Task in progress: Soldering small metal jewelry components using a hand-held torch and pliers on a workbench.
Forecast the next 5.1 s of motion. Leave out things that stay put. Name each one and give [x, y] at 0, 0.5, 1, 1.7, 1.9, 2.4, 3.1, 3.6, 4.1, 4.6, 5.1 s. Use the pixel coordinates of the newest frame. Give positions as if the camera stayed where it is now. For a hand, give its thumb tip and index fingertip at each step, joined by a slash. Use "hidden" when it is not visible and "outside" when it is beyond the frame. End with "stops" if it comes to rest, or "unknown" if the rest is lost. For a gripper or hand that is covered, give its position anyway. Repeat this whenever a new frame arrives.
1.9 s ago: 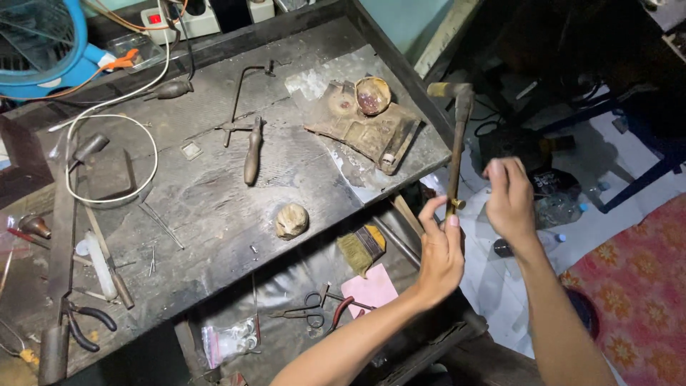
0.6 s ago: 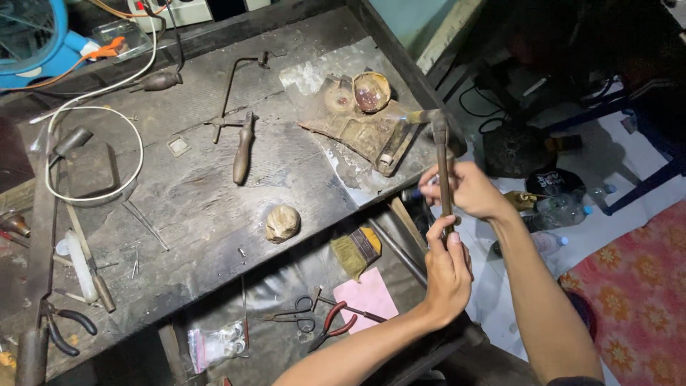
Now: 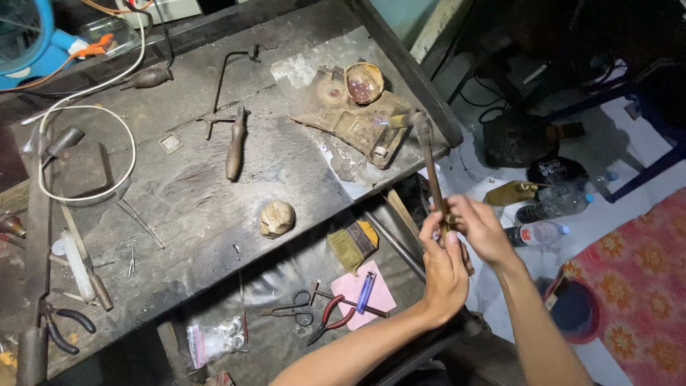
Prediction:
hand-held gas torch with brass nozzle: [432, 175] [438, 193] stops
left hand: [450, 236]/[440, 214] [470, 298]/[463, 247] [330, 280]/[333, 267] [324, 279]/[324, 273] [320, 277]/[324, 273] [324, 279]/[322, 269] [324, 278]/[320, 271] [323, 276]/[318, 271] stops
right hand: [457, 198]/[432, 210] [460, 242]/[461, 223] [468, 238]/[467, 227] [462, 237]/[465, 226] [461, 237]/[464, 227] [458, 239]/[463, 228] [455, 241]/[459, 231] stops

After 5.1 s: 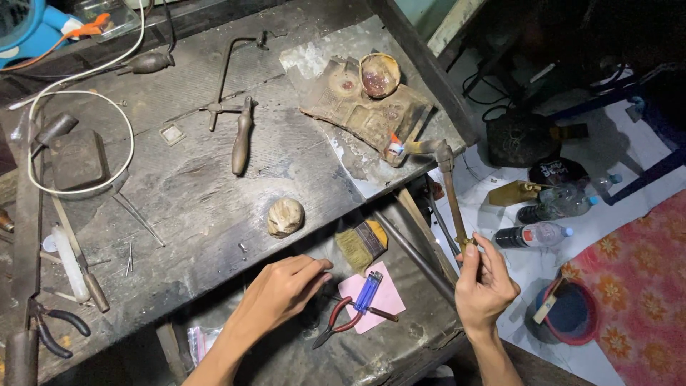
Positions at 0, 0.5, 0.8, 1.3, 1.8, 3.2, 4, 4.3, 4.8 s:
left hand: [330, 278]/[326, 270] [331, 277]/[327, 270] [332, 279]/[329, 270] [339, 281]/[338, 273] [465, 300]/[452, 255] [481, 272]/[456, 242] [476, 269]/[461, 246] [473, 267]/[460, 246] [470, 267]/[463, 253]
right hand: [472, 247]/[476, 237] [473, 247]/[475, 237] [469, 247]/[474, 236] [468, 247]/[472, 235] [471, 248]/[474, 234] [470, 252]/[471, 240] [464, 255]/[467, 241] [465, 255]/[469, 242] [482, 210]/[481, 197]

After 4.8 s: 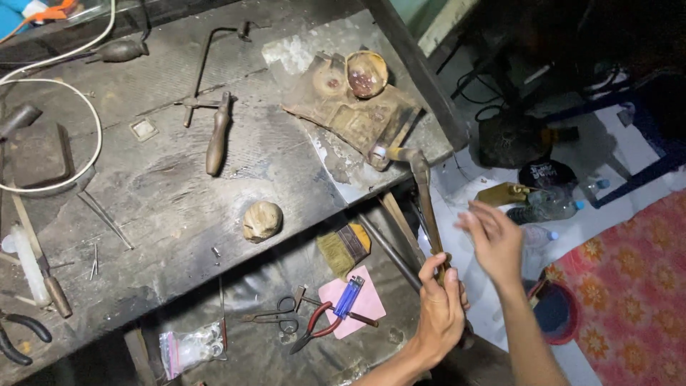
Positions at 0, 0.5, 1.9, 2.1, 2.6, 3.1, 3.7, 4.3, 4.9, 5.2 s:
hand-held gas torch with brass nozzle: [426, 204] [425, 201] [427, 204] [428, 201] [426, 198] [428, 199] [432, 200] [439, 196] [438, 201] [439, 203]
left hand: [452, 276]/[446, 261] [450, 272]/[444, 256] [452, 273]/[448, 260] [453, 273]/[448, 257] [448, 268]/[443, 253] [452, 270]/[447, 254] [453, 273]/[445, 253] [462, 287]/[428, 248] [315, 297]/[341, 260] [308, 285]/[318, 257]
right hand: [467, 217]/[467, 203] [411, 171]/[406, 181] [406, 204]/[409, 181] [406, 208]/[401, 186] [426, 167]/[425, 189] [411, 184]/[421, 195] [466, 252]/[452, 237] [443, 259]/[440, 257] [457, 255]/[459, 247] [459, 258]/[463, 247]

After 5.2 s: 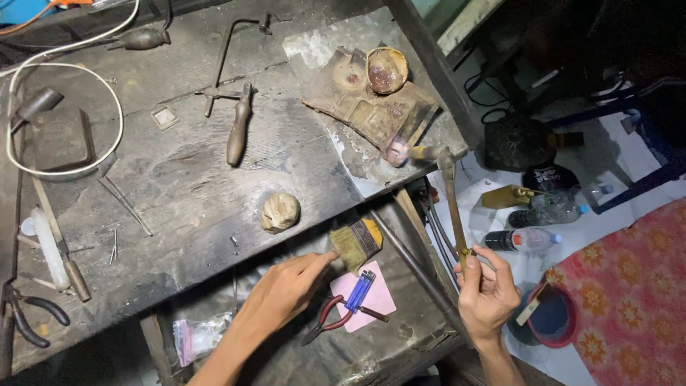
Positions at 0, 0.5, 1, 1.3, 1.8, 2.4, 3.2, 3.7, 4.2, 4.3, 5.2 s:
left hand: [320, 282]/[332, 254] [322, 274]/[322, 260] [322, 276]/[319, 264] [321, 277]/[319, 265] [321, 276]/[318, 264] [323, 276]/[320, 265] [323, 279]/[317, 269] stops

